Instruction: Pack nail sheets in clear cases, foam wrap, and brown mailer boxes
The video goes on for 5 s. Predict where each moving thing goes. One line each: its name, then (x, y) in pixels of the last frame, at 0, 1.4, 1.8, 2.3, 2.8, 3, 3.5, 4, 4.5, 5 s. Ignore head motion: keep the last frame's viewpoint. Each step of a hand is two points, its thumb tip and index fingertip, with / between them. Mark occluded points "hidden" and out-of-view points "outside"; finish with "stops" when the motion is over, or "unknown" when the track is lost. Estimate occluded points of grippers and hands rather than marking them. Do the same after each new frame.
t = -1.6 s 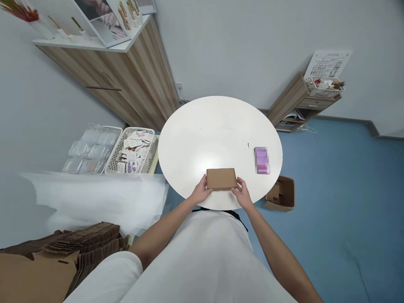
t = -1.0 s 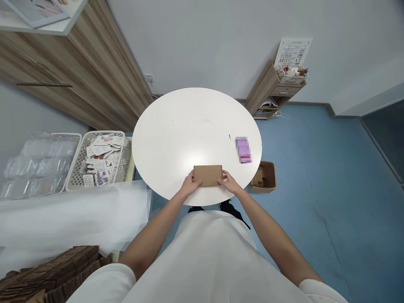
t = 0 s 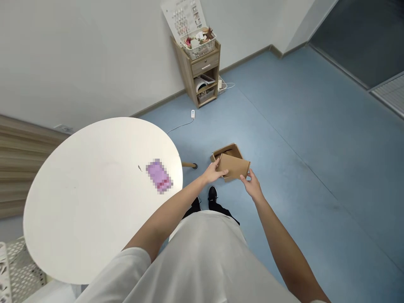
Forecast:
white card with purple nails: hidden hidden hidden hidden outside outside outside outside (19, 292) (72, 259)
left hand: (229, 172)/(223, 159) (111, 261)/(116, 251) (84, 279)/(89, 266) outside outside outside outside outside outside/(29, 298) (63, 272)/(75, 264)
right hand: (241, 177)/(247, 169) (152, 193)/(157, 181) (108, 234)/(107, 223) (42, 299)/(38, 293) outside outside (9, 302)/(6, 300) outside (21, 291)/(35, 275) (78, 256)/(88, 246)

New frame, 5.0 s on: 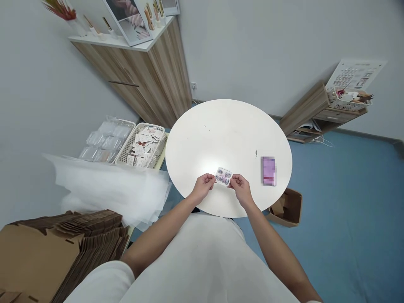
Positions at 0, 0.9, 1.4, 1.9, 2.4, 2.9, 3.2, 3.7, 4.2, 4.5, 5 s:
white card with purple nails: (223, 177) (211, 176) (191, 173) (181, 165) (181, 166) (180, 167) (179, 166) (175, 157) stops
left hand: (216, 179)/(215, 179) (204, 175)/(207, 173) (186, 168)/(190, 166) (175, 171)/(178, 162) (175, 172)/(178, 163) (176, 173)/(177, 165) (175, 173)/(176, 165) (172, 164)/(172, 156) (172, 164)/(171, 156) (172, 171)/(170, 164) (159, 199)/(159, 193)
right hand: (231, 179)/(230, 177) (220, 177)/(220, 176) (198, 180)/(196, 166) (186, 173)/(187, 160) (184, 173)/(186, 162) (183, 174)/(187, 163) (182, 175)/(189, 165) (177, 164)/(184, 155) (176, 164)/(184, 155) (182, 173)/(185, 164) (185, 189)/(185, 187)

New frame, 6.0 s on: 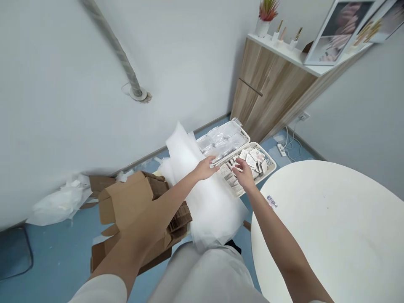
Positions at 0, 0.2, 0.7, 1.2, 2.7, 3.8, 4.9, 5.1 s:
clear hinged plastic case: hidden (223, 147) (223, 148) (230, 153) outside outside outside outside
left hand: (220, 168)/(217, 157) (220, 154)/(215, 146) (220, 152)/(216, 145) (225, 155)/(224, 144) outside outside outside outside
right hand: (233, 167)/(235, 159) (230, 157)/(233, 148) (225, 155)/(230, 146) (234, 157)/(239, 153) outside outside outside outside

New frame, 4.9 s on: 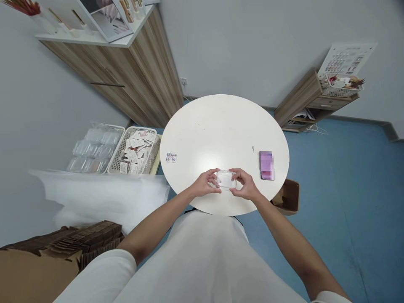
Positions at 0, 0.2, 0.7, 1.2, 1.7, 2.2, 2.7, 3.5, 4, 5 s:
white card with purple nails: (171, 157) (171, 157) (171, 157) (171, 157) (171, 157) (171, 157) (171, 157) (171, 157) (171, 158) (196, 166)
clear hinged plastic case: (225, 179) (226, 178) (227, 179) (228, 178) (223, 178) (222, 174) (224, 170) stops
left hand: (222, 194)/(221, 171) (223, 191)/(221, 169) (220, 190)/(219, 174) (221, 193)/(221, 182) (218, 191)/(215, 180) (218, 185)/(215, 176) (220, 183)/(220, 175) (187, 176)/(184, 167) (169, 164)/(169, 151) (192, 173)/(195, 160)
right hand: (231, 191)/(232, 181) (232, 190)/(233, 180) (237, 172)/(233, 171) (239, 161)/(231, 168) (230, 189)/(231, 178) (227, 183)/(229, 173) (228, 182)/(229, 173) (212, 181)/(214, 169) (176, 164)/(177, 153) (202, 173)/(202, 160)

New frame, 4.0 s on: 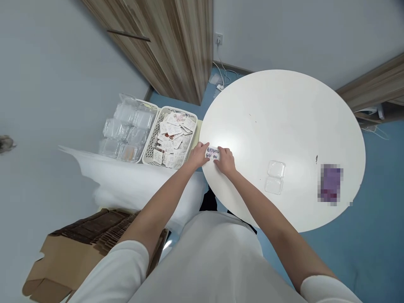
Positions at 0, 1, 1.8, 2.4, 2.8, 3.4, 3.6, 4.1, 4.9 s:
white card with purple nails: (212, 153) (247, 173) (275, 186) (275, 185) (275, 187) (289, 195) (292, 197) (296, 202) (299, 202)
clear hinged plastic case: (275, 178) (275, 178) (275, 178) (274, 177) (275, 179) (288, 186) (291, 189) (295, 193) (296, 200)
left hand: (209, 160)/(209, 144) (239, 178)/(243, 162) (265, 190)/(269, 176) (265, 191)/(267, 175) (265, 190)/(267, 185) (279, 194)/(272, 183) (282, 197)/(274, 185) (286, 203)/(278, 191) (284, 199)/(279, 190)
right hand: (216, 160)/(218, 148) (250, 180)/(253, 164) (276, 192)/(278, 178) (276, 193)/(279, 177) (280, 194)/(278, 179) (296, 200)/(294, 185) (300, 201)/(297, 187) (309, 187)/(300, 177) (310, 202)/(305, 195)

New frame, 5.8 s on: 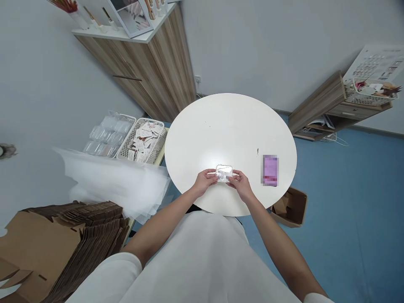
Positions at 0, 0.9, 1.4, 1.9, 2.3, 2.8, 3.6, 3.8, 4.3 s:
white card with purple nails: (224, 174) (178, 157) (173, 148) stops
clear hinged plastic case: (224, 173) (178, 157) (173, 148) stops
left hand: (219, 178)/(216, 172) (176, 162)/(174, 155) (170, 153)/(169, 147) (170, 153)/(169, 146) (171, 154)/(169, 146) (169, 157)/(164, 148) (138, 190)/(129, 185) (136, 188)/(129, 185) (133, 190)/(127, 187)
right hand: (229, 177)/(231, 172) (181, 163)/(187, 154) (175, 154)/(179, 146) (176, 153)/(178, 146) (175, 154)/(182, 145) (175, 159)/(185, 146) (137, 177)/(134, 171) (131, 173)/(128, 167) (124, 164)/(121, 166)

